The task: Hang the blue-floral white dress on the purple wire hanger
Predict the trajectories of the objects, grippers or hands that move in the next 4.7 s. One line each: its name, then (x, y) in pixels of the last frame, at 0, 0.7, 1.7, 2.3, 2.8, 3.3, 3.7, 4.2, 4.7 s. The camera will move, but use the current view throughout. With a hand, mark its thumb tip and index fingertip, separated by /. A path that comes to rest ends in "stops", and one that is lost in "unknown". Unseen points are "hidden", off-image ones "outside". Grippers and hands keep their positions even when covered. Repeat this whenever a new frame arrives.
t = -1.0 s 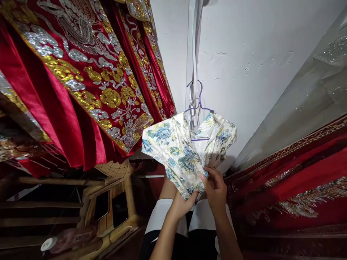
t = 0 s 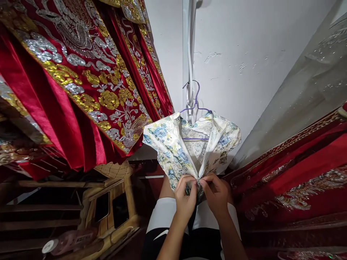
blue-floral white dress: (191, 155) (191, 154) (194, 155) (192, 157) (196, 196) (195, 196) (197, 184) (183, 173) (191, 168)
left hand: (196, 180)/(196, 179) (195, 184)/(196, 185) (184, 110)/(186, 119) (152, 153)/(154, 147) (183, 171)/(186, 177) (179, 177)/(182, 163) (181, 192)/(177, 193) (167, 182)/(163, 186) (157, 138)/(161, 137)
right hand: (201, 179)/(201, 184) (200, 158)/(202, 164) (191, 134)/(193, 140) (198, 165)/(201, 174) (199, 176)/(198, 186) (197, 156)/(186, 171) (198, 169)/(203, 171) (197, 134)/(196, 137) (216, 144)/(216, 148)

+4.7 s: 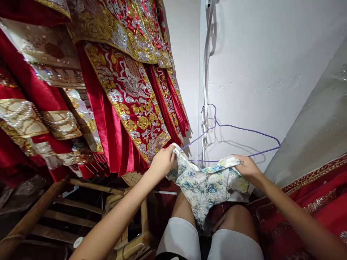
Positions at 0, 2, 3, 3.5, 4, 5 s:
blue-floral white dress: (205, 186) (211, 173) (202, 178) (198, 181) (191, 177) (206, 168)
purple wire hanger: (221, 139) (221, 139) hidden hidden (204, 136) (204, 136)
left hand: (174, 154)/(178, 153) (184, 133)/(187, 133) unknown
right hand: (232, 164)/(232, 168) (264, 140)/(249, 143) (224, 187)/(211, 170) (222, 199)/(222, 207) (203, 202)/(207, 210) (205, 204)/(208, 215)

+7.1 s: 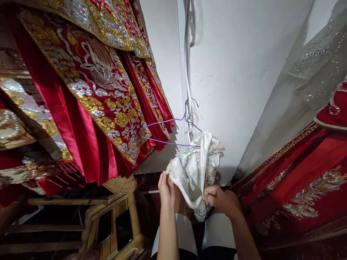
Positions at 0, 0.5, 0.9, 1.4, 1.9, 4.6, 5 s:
blue-floral white dress: (196, 170) (202, 186) (206, 209) (195, 182) (194, 171) (202, 159) (185, 200)
purple wire hanger: (180, 129) (180, 129) (180, 129) (180, 129) (180, 129) (180, 129) (158, 154)
left hand: (166, 171)/(166, 173) (229, 210)/(230, 214) (199, 178)/(206, 178) (175, 189)/(169, 188) (159, 154)/(160, 153) (169, 136)/(169, 133) (162, 131)/(164, 146)

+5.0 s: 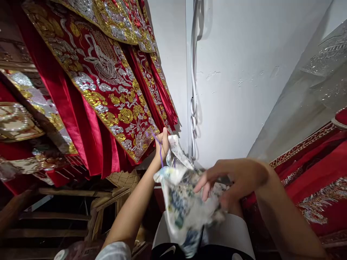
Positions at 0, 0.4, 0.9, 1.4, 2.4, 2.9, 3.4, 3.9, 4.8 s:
blue-floral white dress: (187, 199) (165, 208) (168, 214) (194, 162) (191, 164) (192, 161) (198, 157) (199, 160) (197, 158)
purple wire hanger: (161, 152) (157, 180) (170, 182) (211, 121) (195, 126) stops
left hand: (165, 129)/(166, 143) (181, 144)/(181, 158) (202, 173)/(190, 168) (161, 157)/(176, 156) (189, 186)/(185, 179) (189, 190)/(176, 181) (200, 193)/(200, 199) (208, 188)/(206, 187) (152, 156)/(155, 155)
right hand: (217, 196)/(193, 182) (189, 168)/(188, 149) (198, 171)/(194, 159) (226, 146)/(233, 126) (199, 182)/(200, 189) (204, 185)/(209, 194) (201, 171)/(203, 180) (208, 131)/(207, 137) (203, 173)/(206, 181)

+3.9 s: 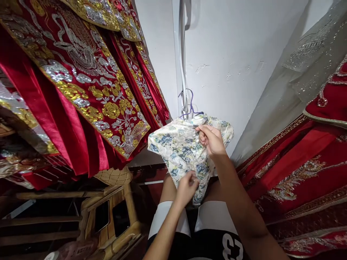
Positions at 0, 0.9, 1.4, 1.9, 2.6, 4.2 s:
blue-floral white dress: (190, 153) (188, 151) (193, 182) (197, 191) (186, 167) (196, 159)
left hand: (198, 178)/(197, 178) (143, 152)/(146, 151) (183, 169)/(184, 175) (189, 172)/(194, 163) (151, 167)/(156, 166) (163, 120)/(161, 127)
right hand: (197, 124)/(196, 130) (194, 165)/(196, 172) (198, 174)/(197, 182) unknown

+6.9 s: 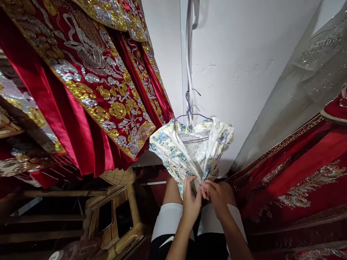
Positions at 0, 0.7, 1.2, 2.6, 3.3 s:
blue-floral white dress: (192, 153) (193, 153) (195, 160) (198, 153) (192, 167)
left hand: (196, 187)/(193, 180) (200, 189)/(202, 193) (192, 131)/(194, 129) (151, 160)/(157, 155) (165, 169)/(167, 174)
right hand: (201, 182)/(204, 193) (197, 128)/(196, 134) (196, 132)/(195, 139) (202, 181)/(206, 190) (205, 197)/(210, 204)

